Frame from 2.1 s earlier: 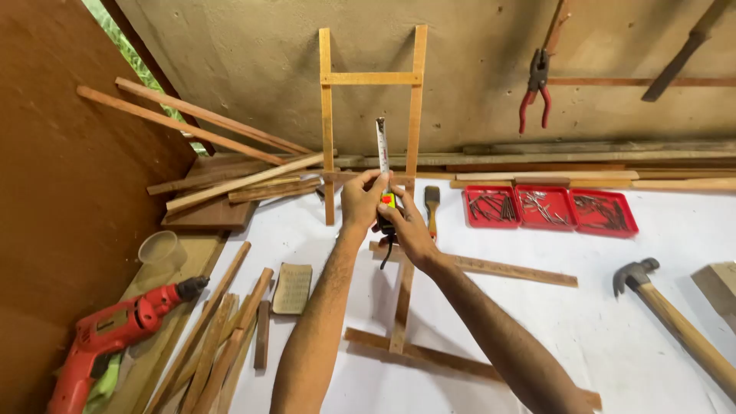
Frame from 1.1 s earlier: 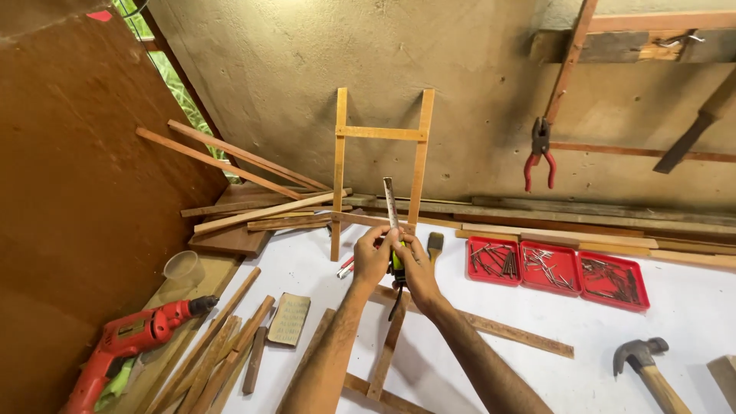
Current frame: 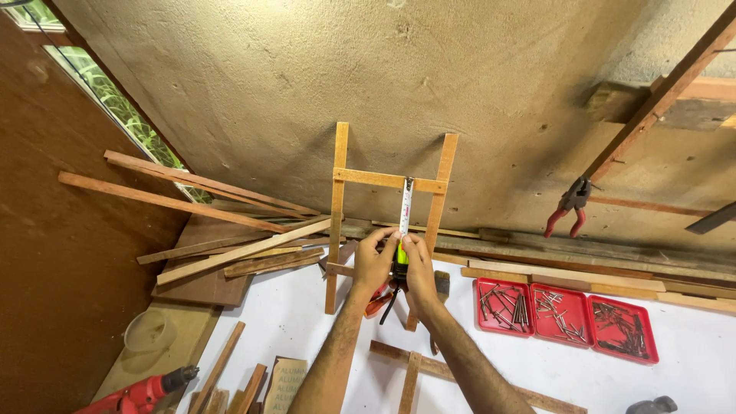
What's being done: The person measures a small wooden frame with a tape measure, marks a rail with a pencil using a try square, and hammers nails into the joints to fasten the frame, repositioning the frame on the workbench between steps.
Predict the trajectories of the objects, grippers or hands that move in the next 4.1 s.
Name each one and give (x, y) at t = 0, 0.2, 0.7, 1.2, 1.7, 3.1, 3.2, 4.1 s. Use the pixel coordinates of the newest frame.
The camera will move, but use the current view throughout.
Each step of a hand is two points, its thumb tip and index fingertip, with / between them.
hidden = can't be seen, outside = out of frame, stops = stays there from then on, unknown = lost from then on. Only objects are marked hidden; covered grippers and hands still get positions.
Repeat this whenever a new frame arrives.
green and black tape measure: (401, 258) (405, 257) (404, 256) (407, 279) (407, 302) (399, 312) (400, 312) (414, 330)
left hand: (398, 235)/(401, 231) (394, 245)/(397, 230) (395, 290)/(388, 245) (388, 281)/(390, 269) (398, 281)/(395, 271) (397, 284)/(393, 275) (397, 284)/(393, 275) (410, 295)/(406, 278)
right hand: (409, 240)/(399, 239) (411, 239)/(403, 237) (411, 238)/(404, 236) (406, 269)/(407, 255) (408, 291)/(407, 280) (398, 302)/(399, 293) (398, 302)/(399, 292) (415, 316)/(411, 308)

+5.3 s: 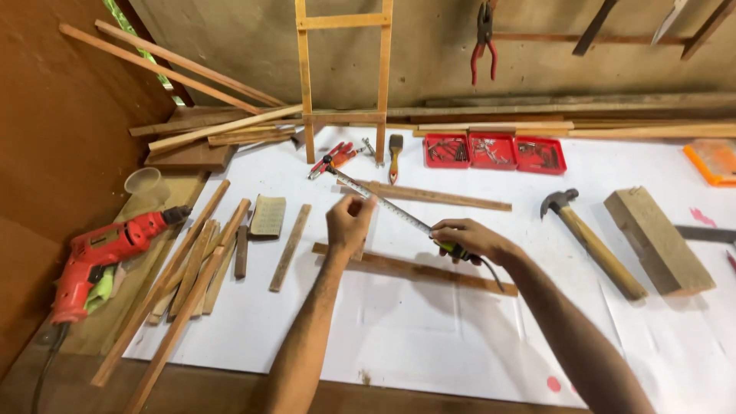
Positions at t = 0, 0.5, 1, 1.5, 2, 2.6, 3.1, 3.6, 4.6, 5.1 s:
green and black tape measure: (453, 247) (500, 280) (505, 241) (503, 197) (502, 196) (498, 199) (491, 195) (490, 197) (492, 204) (494, 202)
left hand: (374, 198)/(366, 210) (368, 246)/(363, 246) (376, 209)/(376, 199) (378, 171)/(387, 166) (381, 175)/(385, 173) (378, 176)/(382, 176) (380, 177)/(384, 175) (376, 180)/(380, 177) (448, 199)/(444, 185) (452, 207)/(446, 184)
right hand: (436, 232)/(431, 238) (478, 271)/(475, 276) (487, 232)/(485, 237) (484, 192)/(483, 194) (483, 191)/(483, 195) (479, 195)/(480, 196) (480, 200)/(482, 196) stops

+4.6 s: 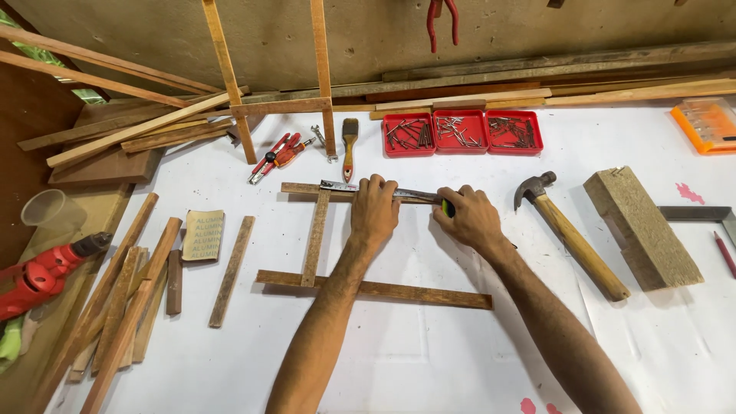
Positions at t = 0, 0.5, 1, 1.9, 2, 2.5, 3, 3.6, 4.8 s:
green and black tape measure: (450, 207) (452, 206) (364, 163) (319, 128) (319, 128) (318, 131) (318, 130) (327, 132) (458, 226)
left hand: (400, 204)/(395, 188) (404, 215)/(395, 189) (354, 125)/(348, 121) (315, 104)/(312, 104) (316, 104)/(308, 106) (317, 107)/(304, 111) (315, 107)/(303, 112) (317, 105)/(306, 109) (396, 224)/(388, 223)
right hand: (436, 210)/(440, 195) (439, 209)/(443, 198) (362, 139)/(355, 143) (321, 109)/(317, 112) (321, 108)/(318, 113) (320, 112)/(320, 116) (320, 113)/(319, 115) (324, 114)/(321, 112) (438, 213)/(438, 214)

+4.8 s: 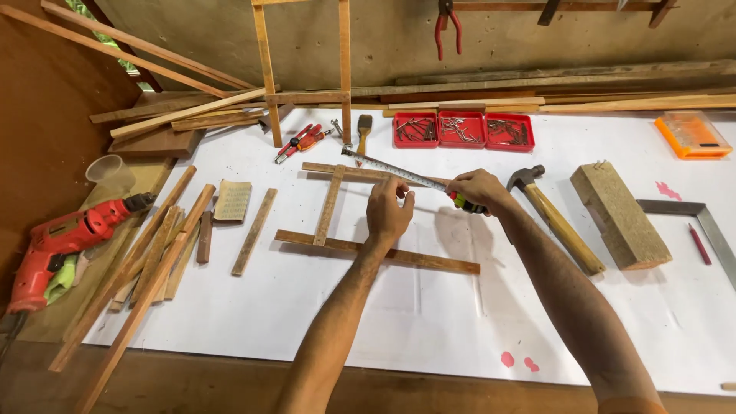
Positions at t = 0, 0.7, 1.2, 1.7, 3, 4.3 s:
green and black tape measure: (467, 202) (455, 183) (456, 190) (453, 184) (454, 184) (482, 196)
left hand: (412, 193)/(405, 192) (403, 167)/(401, 162) (406, 171)/(399, 167) (408, 172)/(400, 167) (432, 182)/(424, 172) (443, 175)/(440, 170)
right hand: (450, 189)/(449, 192) (439, 175)/(439, 177) (443, 178)/(444, 178) (444, 178)/(445, 176) (444, 178)/(445, 176) (468, 179)/(466, 176)

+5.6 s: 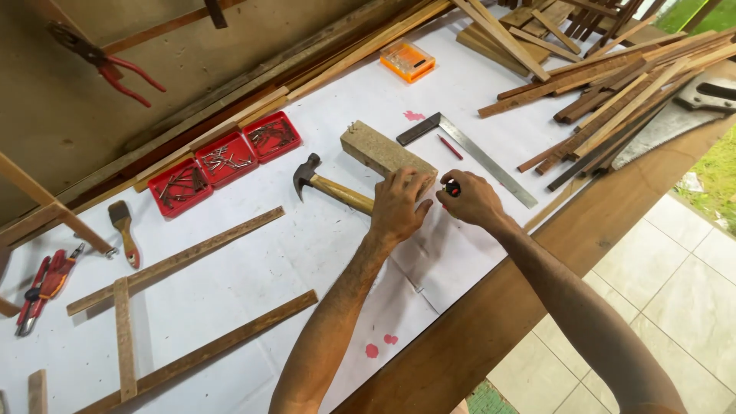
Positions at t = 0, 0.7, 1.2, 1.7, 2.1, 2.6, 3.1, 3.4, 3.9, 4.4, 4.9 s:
green and black tape measure: (454, 189) (471, 191) stops
claw hammer with wooden handle: (343, 194) (343, 194) (343, 194) (345, 194) (342, 197) (331, 222) (337, 242) (338, 252) (354, 261) (361, 235) (373, 238)
red pencil: (450, 147) (457, 144) (444, 136) (339, 184) (333, 183) (327, 204) (339, 218) (345, 222) (371, 197) (428, 194) (430, 209)
left hand: (432, 207)/(427, 179) (429, 194)/(443, 167) (426, 206)/(422, 176) (310, 247)/(302, 231) (231, 258)/(214, 240) (237, 251)/(221, 235) (284, 262)/(274, 251) (307, 256)/(298, 242) (343, 225)/(332, 215) (406, 214)/(401, 202) (399, 225)/(392, 214)
right hand: (438, 194)/(445, 183) (457, 153)/(464, 143) (444, 143)/(452, 142) (321, 206)/(344, 203) (324, 203)/(334, 197) (315, 224)/(325, 221) (329, 242)/(340, 236) (334, 247)/(347, 241) (365, 208)/(372, 208) (429, 198)/(425, 191) (427, 211)/(435, 204)

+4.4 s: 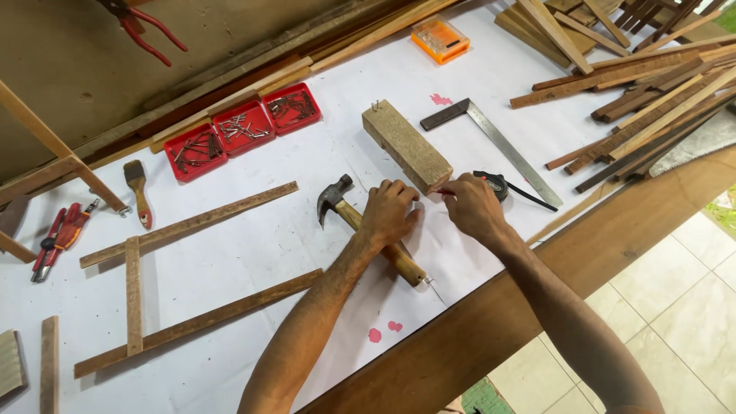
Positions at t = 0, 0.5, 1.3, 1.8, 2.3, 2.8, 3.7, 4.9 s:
wooden frame with one crossbar: (195, 274) (195, 274) (199, 274) (187, 283) (174, 286) (195, 276) (204, 263) (183, 277)
claw hammer with wooden handle: (370, 231) (378, 235) (336, 233) stops
red pencil: (443, 192) (442, 208) (442, 215) (442, 219) (442, 219) (442, 219) (442, 219) hidden
thick wooden block: (406, 146) (406, 146) (354, 145) (278, 163) (263, 177) (240, 218) (235, 222) (200, 253)
left hand: (418, 211)/(414, 199) (409, 222)/(403, 210) (231, 216)/(225, 195) (182, 229)/(177, 219) (162, 227)/(159, 218) (197, 215)/(190, 202) (201, 204)/(186, 194) (29, 395)/(10, 392)
right hand: (444, 198)/(441, 190) (441, 211)/(449, 203) (351, 177)/(370, 139) (266, 199)/(291, 157) (249, 216)/(278, 168) (227, 254)/(246, 197) (221, 254)/(243, 199) (40, 384)/(28, 372)

